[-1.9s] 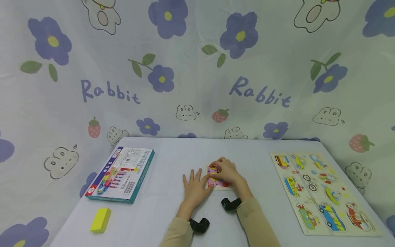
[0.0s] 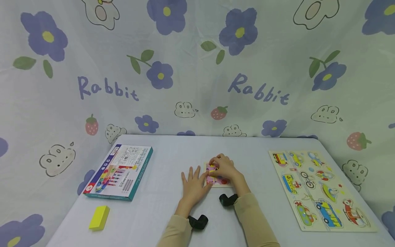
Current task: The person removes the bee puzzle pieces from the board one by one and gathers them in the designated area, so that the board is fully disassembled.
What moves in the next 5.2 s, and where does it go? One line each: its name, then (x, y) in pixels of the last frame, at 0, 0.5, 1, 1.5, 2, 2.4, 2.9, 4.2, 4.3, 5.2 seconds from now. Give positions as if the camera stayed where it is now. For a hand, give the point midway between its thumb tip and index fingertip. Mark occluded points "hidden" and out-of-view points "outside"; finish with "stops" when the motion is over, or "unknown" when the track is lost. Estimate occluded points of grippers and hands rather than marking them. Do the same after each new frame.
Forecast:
pink corner puzzle piece with orange mark: (211, 166) (211, 166) (212, 165) (211, 165) (223, 161) (236, 165) (238, 165) hidden hidden (239, 165)
right hand: (206, 171) (205, 171) (206, 170) (207, 164) (223, 160) (234, 162) (236, 164) (228, 163) (224, 163) (208, 170)

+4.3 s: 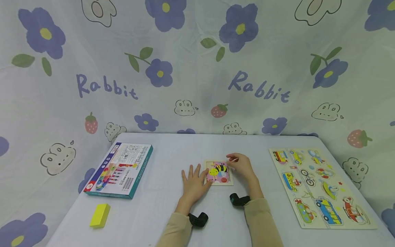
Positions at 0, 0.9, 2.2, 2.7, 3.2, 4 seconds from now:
right hand: (224, 161) (208, 168) (213, 162) stops

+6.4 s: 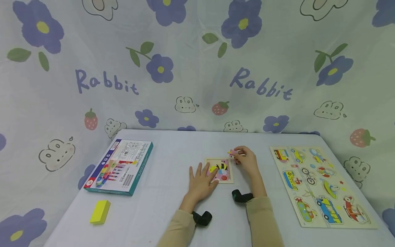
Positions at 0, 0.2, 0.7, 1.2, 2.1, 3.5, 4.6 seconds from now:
pink edge puzzle piece with bee antennae: (233, 153) (241, 156) (248, 162) (248, 162) hidden (249, 162) (249, 162)
right hand: (231, 152) (240, 153) (249, 159) (250, 160) (238, 155) (217, 166) (229, 157)

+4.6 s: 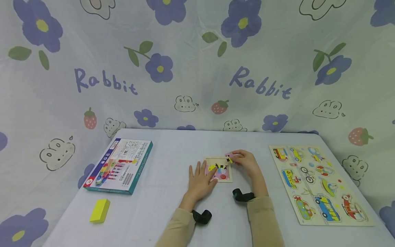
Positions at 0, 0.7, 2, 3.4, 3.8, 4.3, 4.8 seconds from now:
pink corner puzzle piece with bee wing: (230, 157) (255, 156) (260, 162) stops
right hand: (228, 156) (256, 154) (262, 160) (213, 160) (209, 164) (207, 170) (208, 168)

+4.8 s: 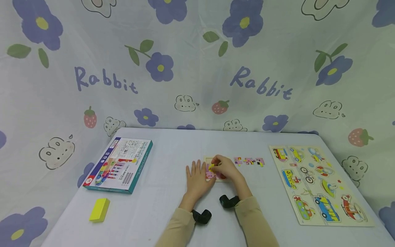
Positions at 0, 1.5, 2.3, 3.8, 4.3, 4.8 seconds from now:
pink edge puzzle piece with yellow bee face: (212, 167) (240, 168) (240, 169) (243, 169) (243, 169) hidden
right hand: (208, 168) (239, 168) (241, 169) (215, 170) (216, 169) (223, 162)

